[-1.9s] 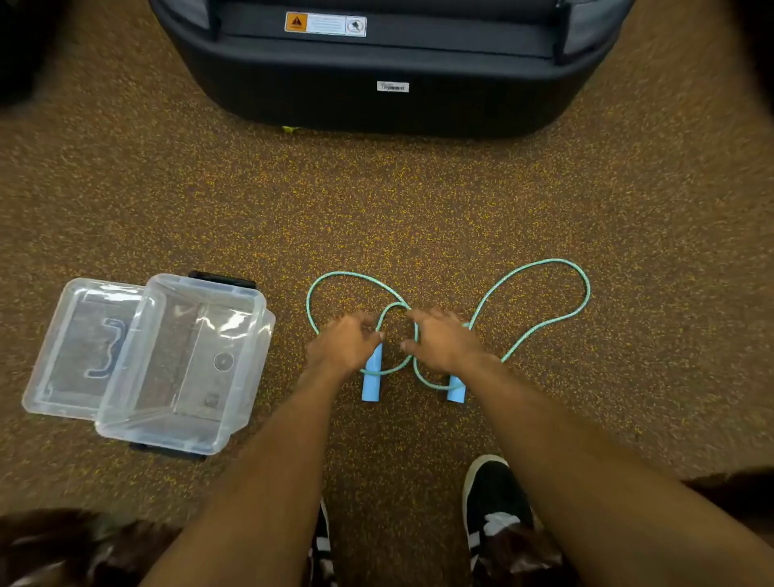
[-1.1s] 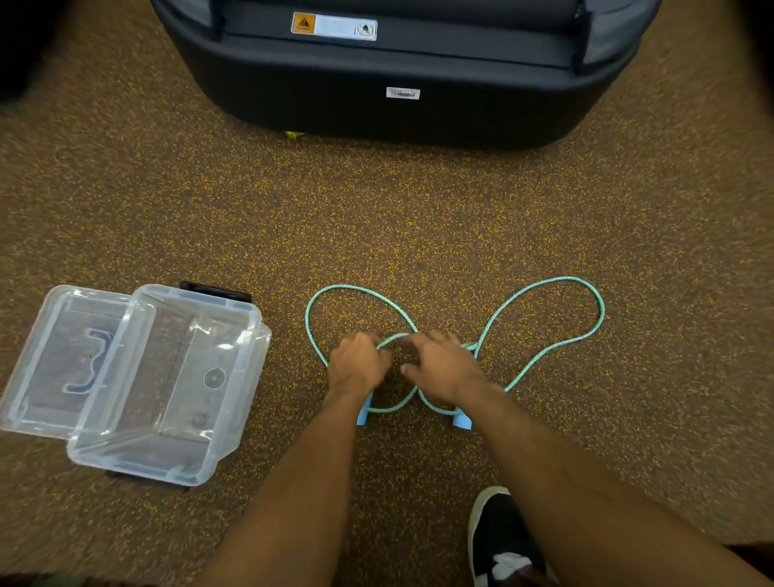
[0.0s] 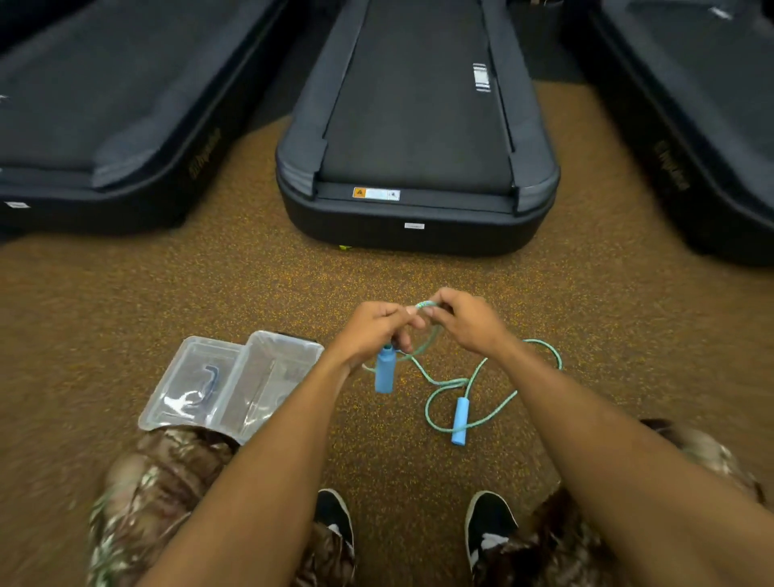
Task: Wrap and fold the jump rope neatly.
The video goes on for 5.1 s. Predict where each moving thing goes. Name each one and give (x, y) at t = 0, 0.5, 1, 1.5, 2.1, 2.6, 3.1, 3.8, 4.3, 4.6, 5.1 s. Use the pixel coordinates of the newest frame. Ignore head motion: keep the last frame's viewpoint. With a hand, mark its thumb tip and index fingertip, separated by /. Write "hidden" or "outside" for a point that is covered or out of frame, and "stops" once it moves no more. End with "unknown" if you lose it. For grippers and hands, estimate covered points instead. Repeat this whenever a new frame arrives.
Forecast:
green jump rope with blue handles: (423, 363) (436, 345) (440, 250) (426, 313) (440, 367) (444, 371) (436, 376) (441, 348) (420, 328) (416, 339) (423, 356)
left hand: (413, 310)/(421, 327) (420, 240)/(449, 254) (389, 182)/(429, 173) (416, 229)/(446, 244) (445, 296)/(472, 313) (459, 306)/(483, 307) (453, 296)/(483, 307) (451, 264)/(488, 260) (396, 240)/(426, 249) (414, 269)/(443, 265) (440, 297)/(462, 292)
right hand: (425, 308)/(429, 315) (443, 277)/(447, 292) (477, 284)/(475, 305) (440, 303)/(451, 321) (431, 303)/(469, 293) (444, 284)/(449, 289) (446, 284)/(455, 293) (469, 248)/(435, 264) (425, 372)/(450, 392) (417, 349)/(420, 353) (413, 330)/(432, 302)

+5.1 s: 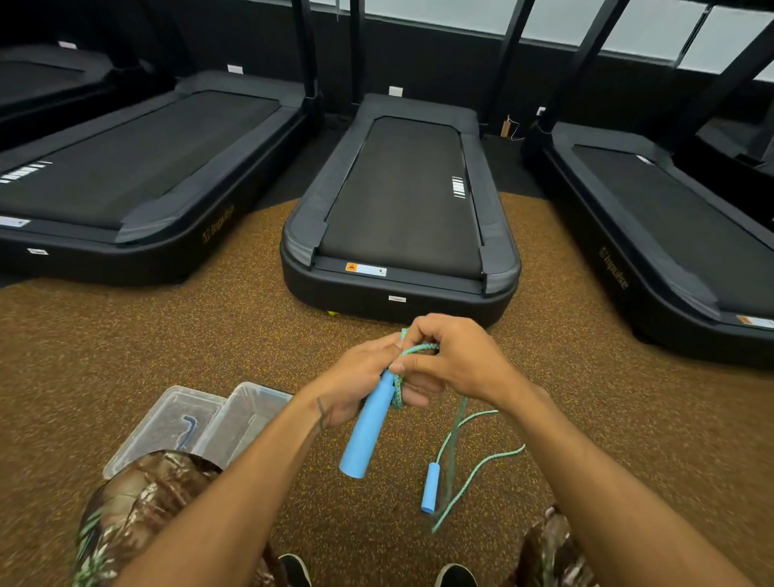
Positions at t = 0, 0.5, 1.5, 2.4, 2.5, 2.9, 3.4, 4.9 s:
green jump rope with blue handles: (397, 390) (394, 391) (403, 385) (379, 362) (379, 366) (388, 378) (386, 372) (402, 366)
left hand: (412, 345)/(429, 344) (404, 346)/(426, 350) (411, 341)/(437, 330) (372, 312)/(384, 299) (379, 323)/(389, 308) (404, 344)/(419, 334) (390, 337)/(412, 336) (401, 307)/(417, 325)
right hand: (390, 365)/(406, 349) (406, 338)/(402, 342) (414, 339)/(404, 355) (378, 400)/(393, 409) (378, 392)/(389, 400) (384, 359)/(397, 352) (385, 325)/(393, 323) (402, 381)/(392, 394)

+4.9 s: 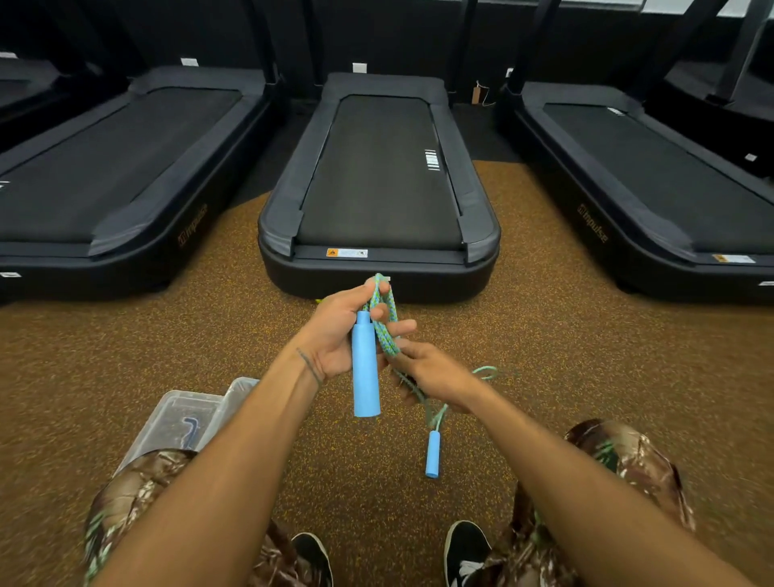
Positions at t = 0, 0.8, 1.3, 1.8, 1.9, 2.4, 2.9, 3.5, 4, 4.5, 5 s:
green jump rope with blue handles: (382, 339) (371, 344) (377, 349) (387, 352) (388, 349) (386, 351) (390, 345) (391, 328) (358, 318) (374, 345) (379, 356)
left hand: (374, 281)/(391, 296) (376, 296)/(384, 310) (384, 311)/(405, 318) (394, 307)/(424, 323) (397, 306)/(426, 319) (408, 321)/(428, 328) (408, 317)/(424, 325) (392, 284)/(415, 286) (352, 275)/(375, 271) (382, 295)/(406, 318) (388, 324)/(409, 328)
right hand: (386, 354)/(377, 367) (378, 361)/(384, 368) (381, 309)/(386, 313) (399, 288)/(394, 301) (399, 288)/(387, 308) (399, 285)/(394, 308) (407, 283)/(396, 302) (396, 313)/(383, 326) (375, 352)/(376, 369) (368, 324)/(379, 320) (384, 308)/(387, 307)

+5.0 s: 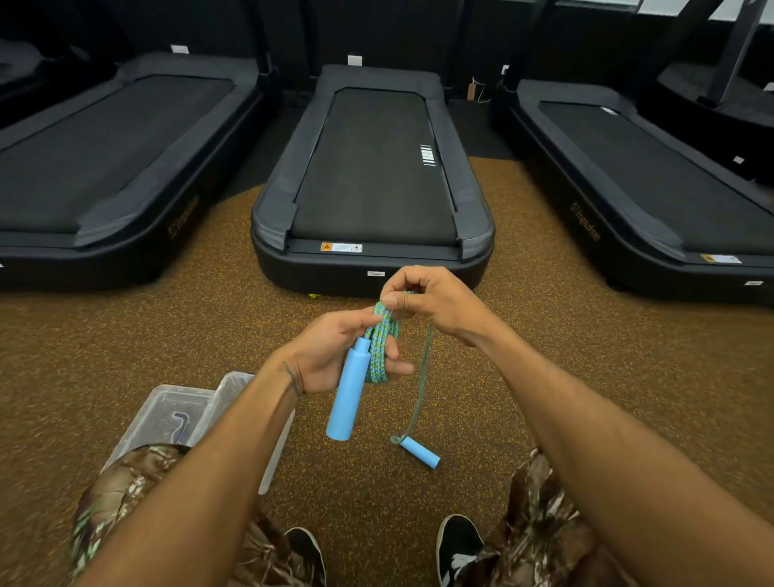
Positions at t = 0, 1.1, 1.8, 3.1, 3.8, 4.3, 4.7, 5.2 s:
green jump rope with blue handles: (376, 351) (378, 330) (367, 308) (370, 354) (377, 342) (368, 314) (362, 311) (358, 323)
left hand: (385, 319)/(406, 323) (380, 294)/(410, 289) (365, 272)/(380, 256) (380, 312)/(409, 334) (382, 307)/(412, 312) (356, 270)/(388, 263) (349, 265)/(367, 254) (362, 284)/(377, 275)
right hand: (382, 303)/(384, 302) (394, 309)/(377, 315) (370, 352)/(388, 370) (379, 302)/(374, 309) (392, 286)/(380, 301) (390, 314)/(377, 327) (372, 337)/(368, 355) (358, 326)/(360, 327)

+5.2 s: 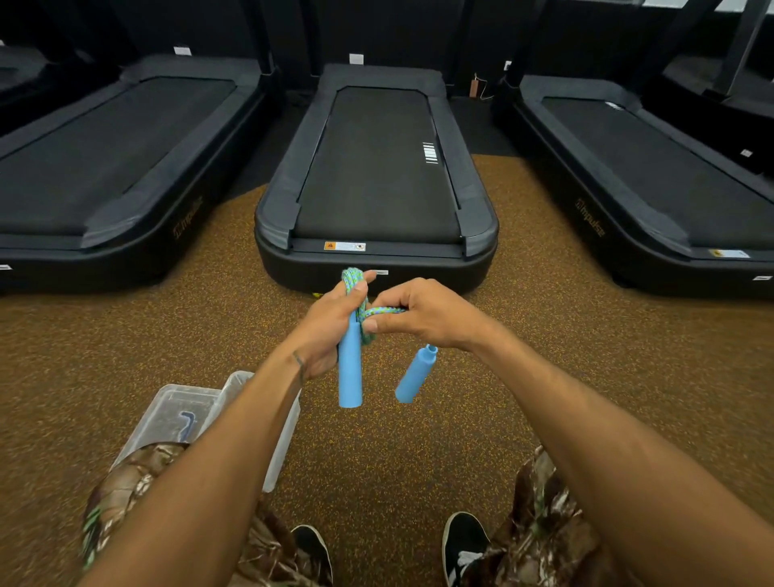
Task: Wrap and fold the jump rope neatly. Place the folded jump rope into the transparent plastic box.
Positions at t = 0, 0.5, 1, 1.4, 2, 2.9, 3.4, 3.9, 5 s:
green jump rope with blue handles: (362, 321) (377, 336) (384, 356) (384, 330) (374, 318) (353, 315) (302, 332) (254, 372) (259, 419)
left hand: (366, 282)/(380, 273) (384, 287)/(409, 313) (395, 318)/(422, 336) (379, 285)/(401, 302) (366, 269)/(394, 280) (342, 280)/(346, 291) (288, 294)/(287, 305) (253, 357)/(238, 356) (245, 427)/(244, 404)
right hand: (362, 324)/(364, 324) (378, 307)/(376, 284) (389, 299)/(388, 311) (400, 291)/(395, 317) (391, 290)/(361, 304) (356, 297)/(351, 300) (296, 328)/(291, 328) (255, 357)/(249, 362) (259, 428)/(255, 428)

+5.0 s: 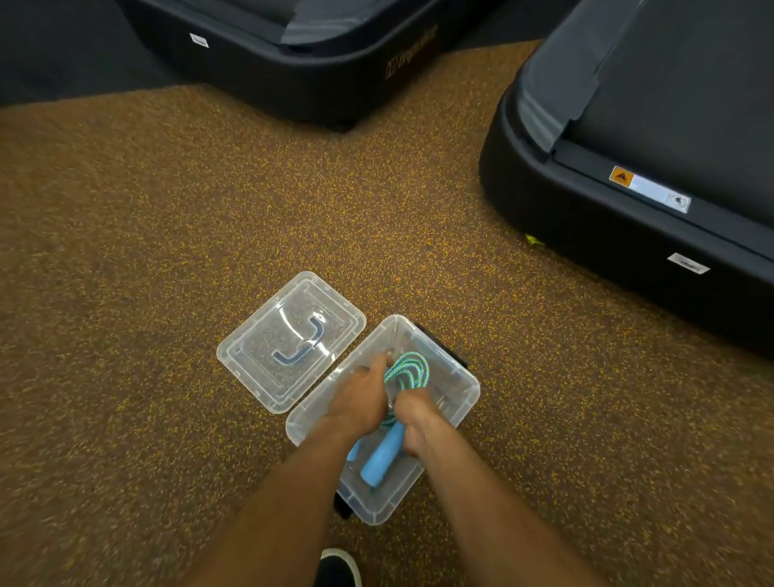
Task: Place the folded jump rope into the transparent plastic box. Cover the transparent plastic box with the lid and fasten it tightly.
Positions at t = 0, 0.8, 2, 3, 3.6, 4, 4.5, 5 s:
green jump rope with blue handles: (399, 393) (392, 398) (389, 405) stops
transparent plastic lid with blue handle: (291, 340) (291, 340) (291, 340) (291, 340) (296, 342) (296, 339) (293, 329) (295, 298)
left hand: (379, 397)/(388, 360) (382, 411)/(388, 384) (370, 425)/(382, 401) (275, 306)/(273, 298) (242, 349)/(215, 342) (234, 350)/(217, 337) (222, 344)/(222, 336) (232, 278)/(223, 275)
right hand: (395, 407)/(387, 396) (391, 397)/(405, 397) (414, 394)/(414, 388) (329, 299)/(330, 303) (348, 309)/(352, 300) (345, 305)/(347, 294) (344, 296)/(346, 295) (354, 260)/(357, 272)

